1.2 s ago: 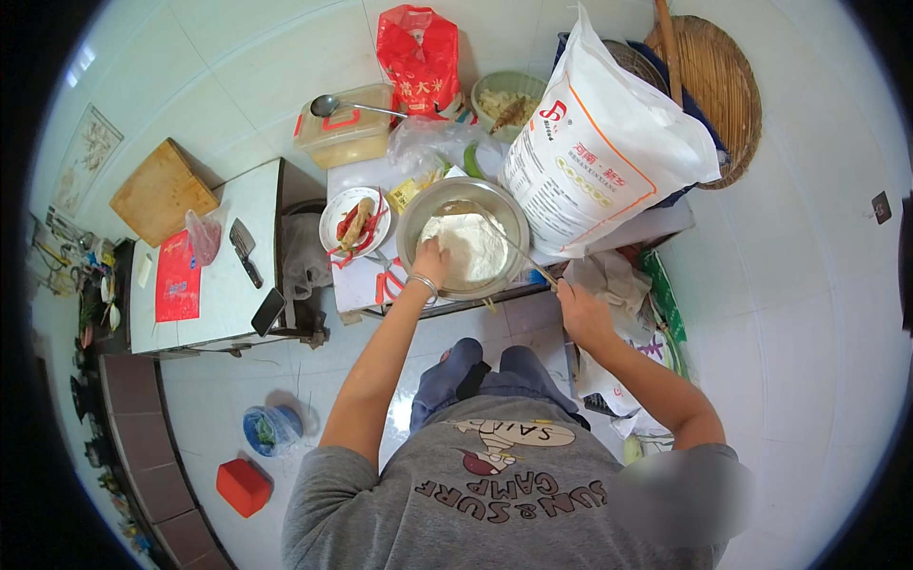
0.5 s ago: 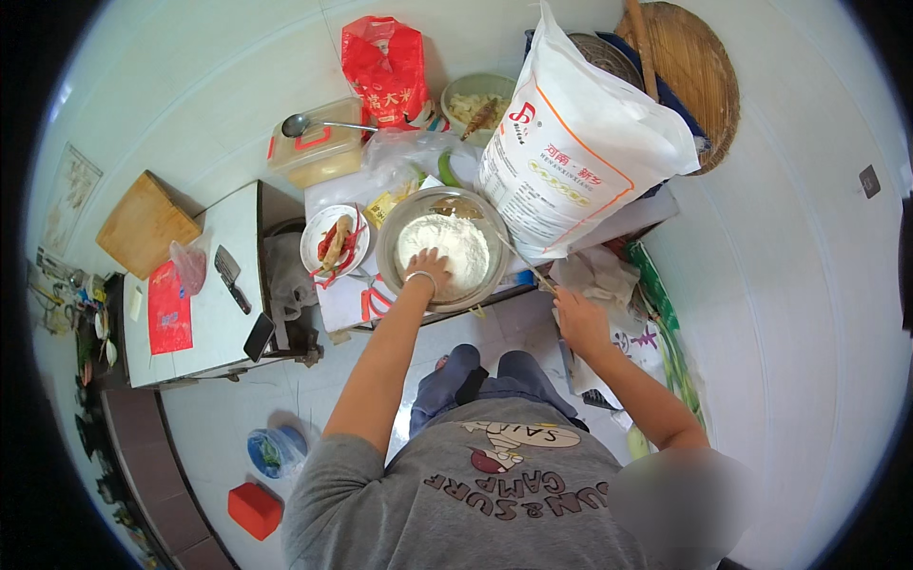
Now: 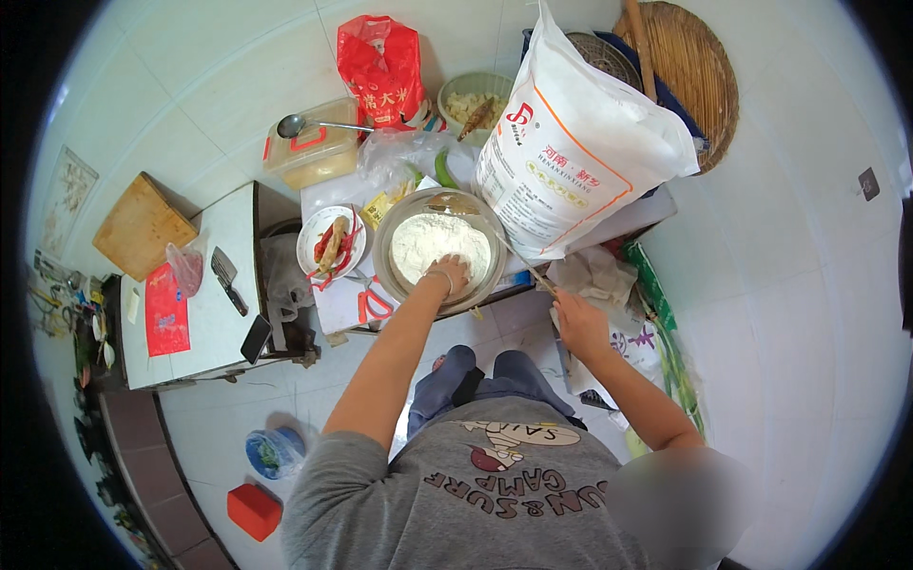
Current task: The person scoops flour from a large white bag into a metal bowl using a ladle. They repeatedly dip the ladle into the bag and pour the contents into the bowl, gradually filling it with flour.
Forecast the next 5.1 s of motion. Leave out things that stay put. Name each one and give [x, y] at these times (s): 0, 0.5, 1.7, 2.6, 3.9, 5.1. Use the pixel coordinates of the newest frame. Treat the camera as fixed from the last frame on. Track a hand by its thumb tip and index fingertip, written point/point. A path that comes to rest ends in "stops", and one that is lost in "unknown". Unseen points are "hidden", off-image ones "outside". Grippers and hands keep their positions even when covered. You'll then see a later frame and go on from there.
long-handled metal ladle: [504, 244] [510, 252] [737, 173] hidden [753, 154] [781, 155]
left hand: [467, 280]/[464, 267] [435, 264]/[428, 254] [537, 183]/[523, 168] [542, 183]/[528, 169] [588, 181]/[575, 163] [665, 121]/[645, 126]
right hand: [558, 307]/[559, 291] [564, 311]/[565, 299] [784, 246]/[781, 253] [663, 184]/[656, 179] [813, 149]/[813, 170] [854, 194]/[849, 212]

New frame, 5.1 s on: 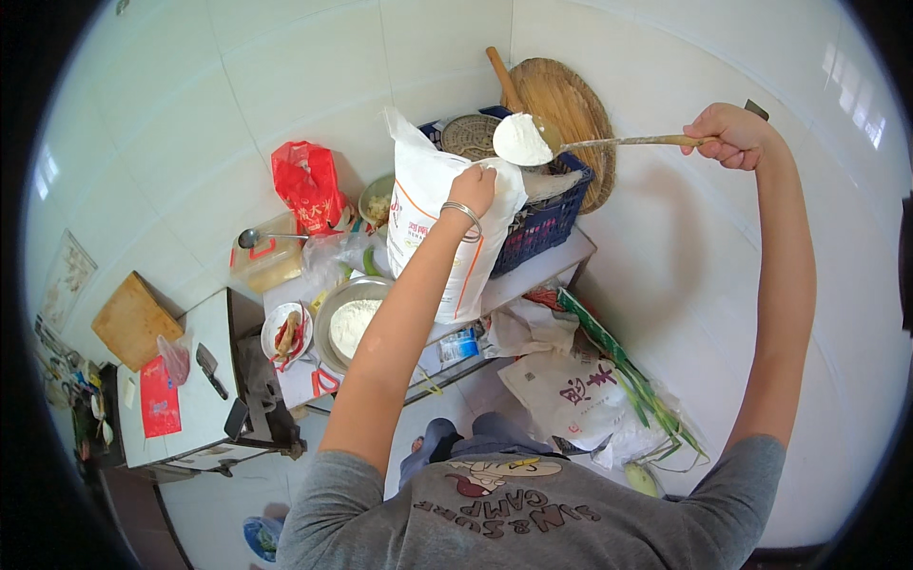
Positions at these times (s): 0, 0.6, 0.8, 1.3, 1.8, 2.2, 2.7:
long-handled metal ladle: [585, 144] [393, 251] [388, 311] [382, 324] [391, 318] [424, 279] [554, 173]
left hand: [492, 169]/[485, 180] [329, 272]/[333, 275] [341, 311]/[341, 311] [357, 330]/[350, 323] [361, 330]/[354, 324] [373, 301]/[366, 291] [457, 216]/[446, 201]
right hand: [688, 129]/[694, 151] [492, 220]/[500, 237] [439, 317]/[451, 318] [449, 366]/[440, 350] [453, 361]/[454, 353] [520, 326]/[512, 338] [639, 223]/[645, 231]

